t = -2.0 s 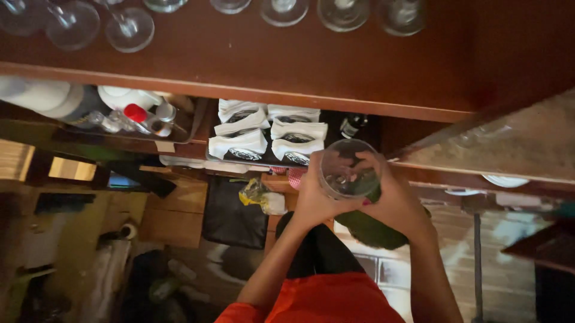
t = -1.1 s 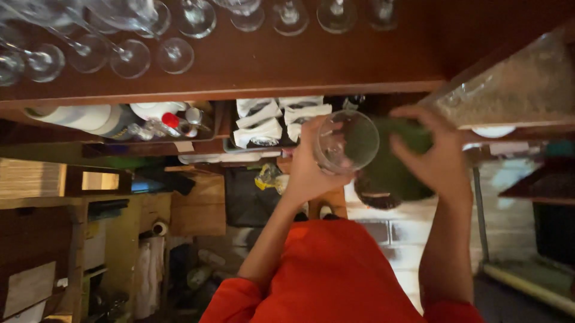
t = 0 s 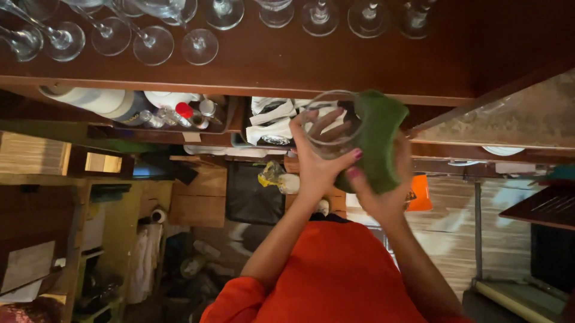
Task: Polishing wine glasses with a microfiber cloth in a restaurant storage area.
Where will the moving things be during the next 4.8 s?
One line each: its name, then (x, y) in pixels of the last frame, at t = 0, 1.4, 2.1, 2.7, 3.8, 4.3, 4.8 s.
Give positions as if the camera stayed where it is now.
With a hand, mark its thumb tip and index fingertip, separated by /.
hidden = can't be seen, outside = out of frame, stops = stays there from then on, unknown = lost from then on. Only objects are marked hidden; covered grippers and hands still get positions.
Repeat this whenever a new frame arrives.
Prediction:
clear wine glass: (332, 127) (351, 154) (333, 143) (334, 152) (314, 146) (317, 158) (322, 160)
green microfiber cloth: (377, 139) (397, 140) (369, 167) (373, 155) (346, 133) (360, 124) (349, 138)
left hand: (357, 153)/(315, 114) (338, 171)/(336, 117) (350, 174)/(317, 114) (349, 182)/(329, 117) (336, 164)/(313, 109) (349, 175)/(333, 120) (351, 186)/(341, 127)
right hand: (359, 164)/(390, 128) (393, 138)/(388, 124) (370, 148)/(364, 130) (376, 155)/(372, 133) (357, 156)/(367, 103) (343, 164)/(362, 125) (346, 168)/(354, 100)

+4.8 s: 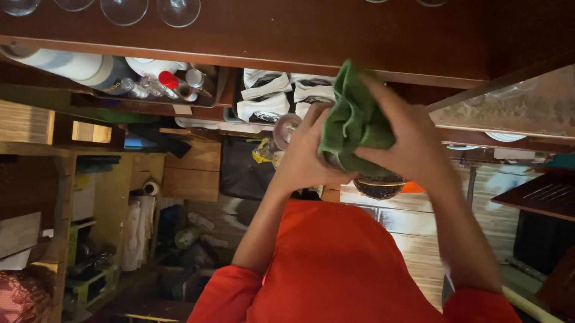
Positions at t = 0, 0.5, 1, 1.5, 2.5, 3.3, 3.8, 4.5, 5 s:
clear wine glass: (325, 144) (322, 136) (315, 131) (324, 125) (329, 128) (326, 141) (318, 137) (316, 142) (308, 142)
green microfiber cloth: (355, 121) (346, 134) (356, 121) (335, 128) (342, 125) (337, 144) (332, 131) (326, 141) (332, 141)
left hand: (355, 173)/(347, 108) (346, 164)/(338, 102) (342, 160)/(330, 96) (351, 153)/(339, 92) (359, 151)/(339, 93) (352, 170)/(344, 107) (350, 147)/(318, 103) (341, 159)/(322, 108) (340, 161)/(315, 102)
right hand: (351, 154)/(363, 78) (358, 158)/(352, 146) (366, 158)/(348, 125) (338, 129)/(339, 108) (345, 136)/(341, 113) (348, 159)/(338, 132) (331, 124)/(328, 109) (344, 137)/(330, 123) (347, 154)/(312, 132)

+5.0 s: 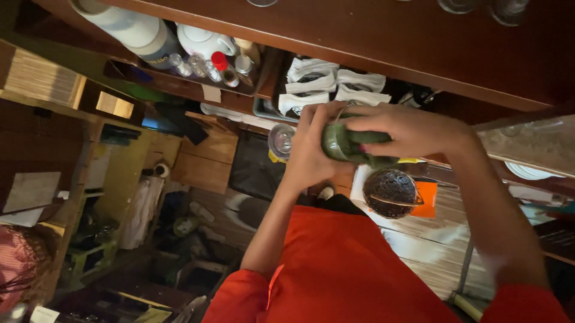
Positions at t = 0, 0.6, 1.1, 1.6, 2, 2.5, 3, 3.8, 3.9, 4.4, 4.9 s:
clear wine glass: (329, 140) (334, 135) (328, 139) (335, 143) (342, 142) (353, 146) (342, 145) (338, 133) (335, 133) (338, 142) (331, 138)
green microfiber cloth: (352, 142) (353, 132) (353, 142) (348, 139) (373, 147) (362, 145) (367, 147) (367, 124) (370, 124) (367, 128) (379, 121)
left hand: (356, 163)/(343, 102) (359, 158)/(344, 100) (357, 166)/(344, 107) (362, 170)/(352, 112) (368, 174)/(364, 112) (376, 173)/(372, 116) (360, 178)/(367, 123) (365, 157)/(346, 102) (365, 156)/(344, 100) (366, 164)/(347, 109) (358, 164)/(341, 111)
right hand: (364, 157)/(334, 130) (349, 130)/(351, 109) (370, 169)/(339, 130) (353, 137)/(361, 114) (397, 180)/(358, 137) (356, 159)/(365, 133) (377, 169)/(351, 141) (370, 124)/(369, 114) (375, 125)/(375, 112) (344, 152)/(377, 113) (373, 126)/(395, 100)

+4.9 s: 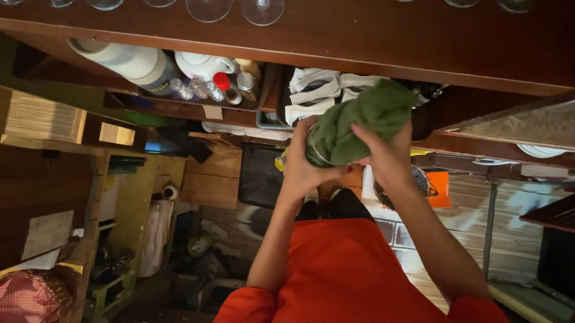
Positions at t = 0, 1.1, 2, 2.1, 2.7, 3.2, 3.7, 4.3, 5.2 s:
clear wine glass: (314, 146) (318, 139) (340, 108) (333, 105) (335, 103) (334, 101) (323, 94) (340, 89) (341, 72)
green microfiber cloth: (359, 123) (396, 101) (409, 111) (403, 107) (414, 100) (365, 111) (354, 120) (346, 155) (357, 172)
left hand: (344, 168)/(321, 118) (340, 154)/(299, 110) (354, 141)/(324, 110) (350, 136)/(321, 106) (345, 138)/(319, 107) (342, 139)/(317, 106) (336, 128)/(313, 103) (345, 133)/(318, 105) (343, 120)/(317, 83)
right hand: (353, 129)/(373, 100) (374, 128)/(392, 105) (340, 146)/(356, 119) (344, 144)/(352, 125) (359, 137)/(368, 118) (357, 136)/(381, 88) (333, 145)/(329, 113) (333, 147)/(336, 131) (328, 147)/(327, 124)

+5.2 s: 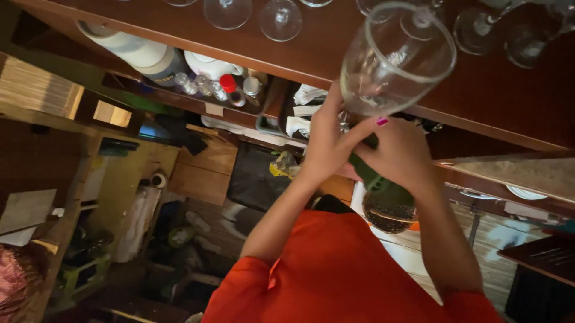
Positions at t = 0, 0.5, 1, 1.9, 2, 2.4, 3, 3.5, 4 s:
clear wine glass: (386, 72) (398, 84) (405, 79) (409, 68) (411, 76) (402, 69) (393, 62) (405, 57) (407, 41)
green microfiber cloth: (377, 175) (373, 177) (373, 181) (371, 156) (371, 160) (366, 161) (368, 154) (362, 161) (361, 166)
left hand: (380, 120)/(362, 77) (387, 130)/(368, 81) (381, 128)/(370, 90) (360, 122)/(363, 101) (361, 122)/(365, 103) (360, 113)/(362, 96) (350, 114)/(350, 88) (350, 115)/(348, 108) (350, 125)/(352, 102)
right hand: (353, 145)/(356, 122) (354, 137)/(356, 117) (361, 132)/(362, 106) (365, 117)/(373, 107) (367, 120)/(378, 108) (369, 133)/(375, 108) (363, 141)/(363, 110) (361, 139)/(365, 112) (359, 142)/(362, 102)

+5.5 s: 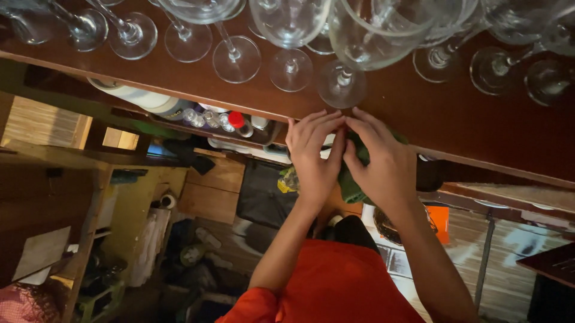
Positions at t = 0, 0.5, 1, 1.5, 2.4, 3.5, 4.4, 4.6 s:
green microfiber cloth: (356, 166) (423, 181) (497, 213) (511, 215) (438, 221) (489, 259) outside outside
left hand: (342, 132)/(341, 118) (408, 151)/(409, 142) (485, 197)/(494, 188) (482, 218)/(494, 207) (433, 232)/(434, 226) (486, 258)/(479, 239) outside outside
right hand: (349, 142)/(350, 117) (426, 146)/(434, 143) (506, 187)/(518, 189) (508, 210)/(522, 209) (438, 228)/(450, 224) (501, 256)/(509, 256) outside outside

